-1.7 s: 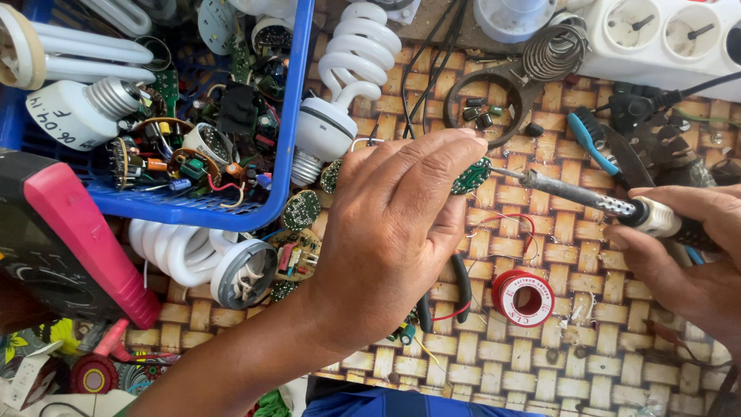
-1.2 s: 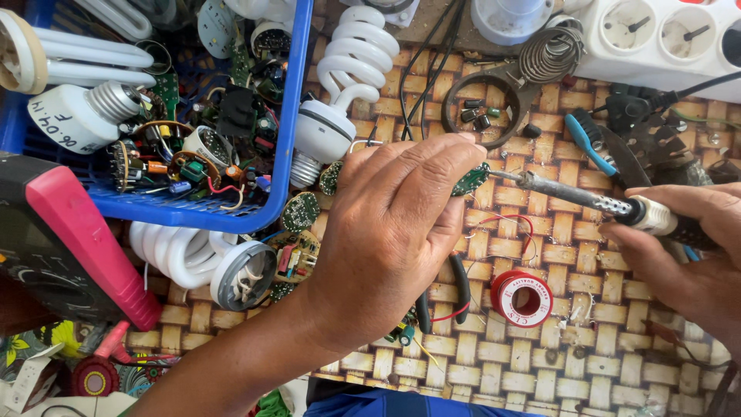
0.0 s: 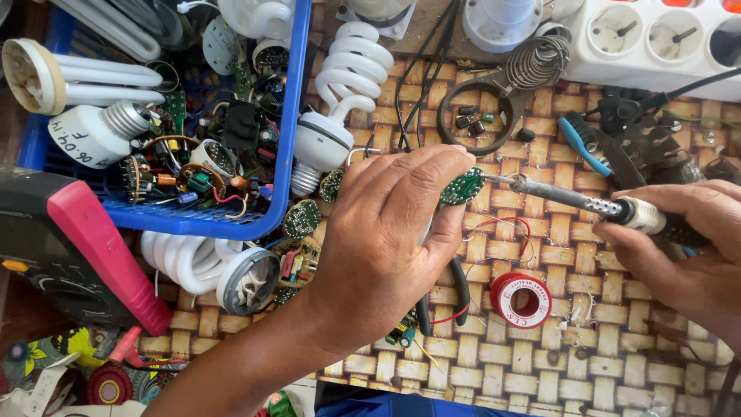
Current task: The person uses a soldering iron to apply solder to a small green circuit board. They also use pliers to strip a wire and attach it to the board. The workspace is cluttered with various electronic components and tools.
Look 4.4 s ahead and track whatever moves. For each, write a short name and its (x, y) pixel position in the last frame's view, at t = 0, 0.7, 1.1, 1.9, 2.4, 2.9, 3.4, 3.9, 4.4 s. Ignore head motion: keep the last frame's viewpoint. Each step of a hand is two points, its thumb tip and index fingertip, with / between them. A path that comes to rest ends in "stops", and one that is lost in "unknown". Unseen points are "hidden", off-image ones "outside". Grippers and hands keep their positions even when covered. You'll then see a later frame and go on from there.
left hand: (446, 195)/(464, 160) (456, 197)/(465, 162) (455, 201)/(464, 160) (459, 203)/(465, 162) (460, 202)/(468, 164) (462, 204)/(468, 164) (470, 204)/(470, 168) stops

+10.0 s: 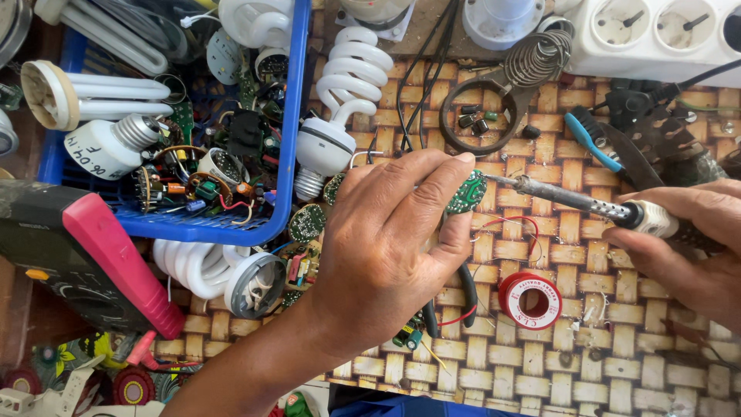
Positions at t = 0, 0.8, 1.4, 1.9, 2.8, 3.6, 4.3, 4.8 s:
soldering iron: (628, 214) (626, 214) (628, 214) (646, 207) (642, 215) (616, 198) (606, 192) (598, 187)
left hand: (457, 204)/(466, 163) (455, 202)/(467, 162) (455, 190)/(478, 165) (455, 193)/(471, 172) (470, 204)/(468, 190) (494, 223)/(464, 168) (494, 224)/(455, 175) (494, 219)/(449, 173)
right hand: (613, 241)/(623, 199) (613, 241)/(626, 198) (615, 242)/(626, 201) (631, 234)/(638, 197) (629, 246)/(638, 200) (603, 220)/(629, 190) (594, 215)/(615, 189) (591, 205)/(617, 181)

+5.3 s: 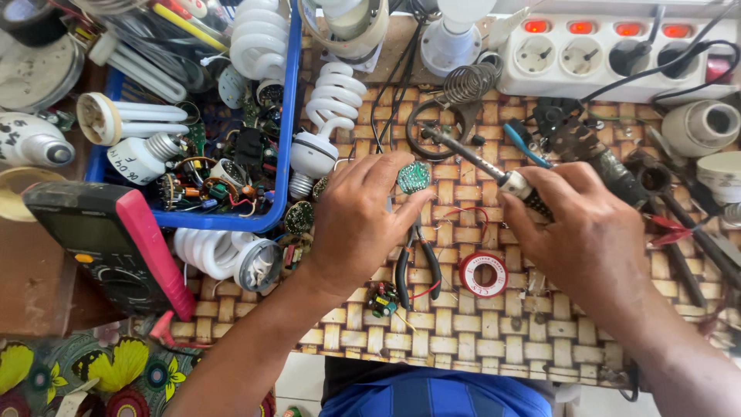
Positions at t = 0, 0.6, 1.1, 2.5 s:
soldering iron: (505, 180) (489, 189) (480, 173) (480, 173)
round green circuit board wired to a white bulb base: (412, 177) (417, 171) (439, 165) (416, 223)
left hand: (431, 193)/(410, 161) (435, 182)/(413, 151) (449, 170)/(436, 152) (376, 245)/(378, 221)
right hand: (505, 195)/(527, 168) (497, 195)/(509, 175) (465, 232)/(458, 218) (423, 225)/(418, 220)

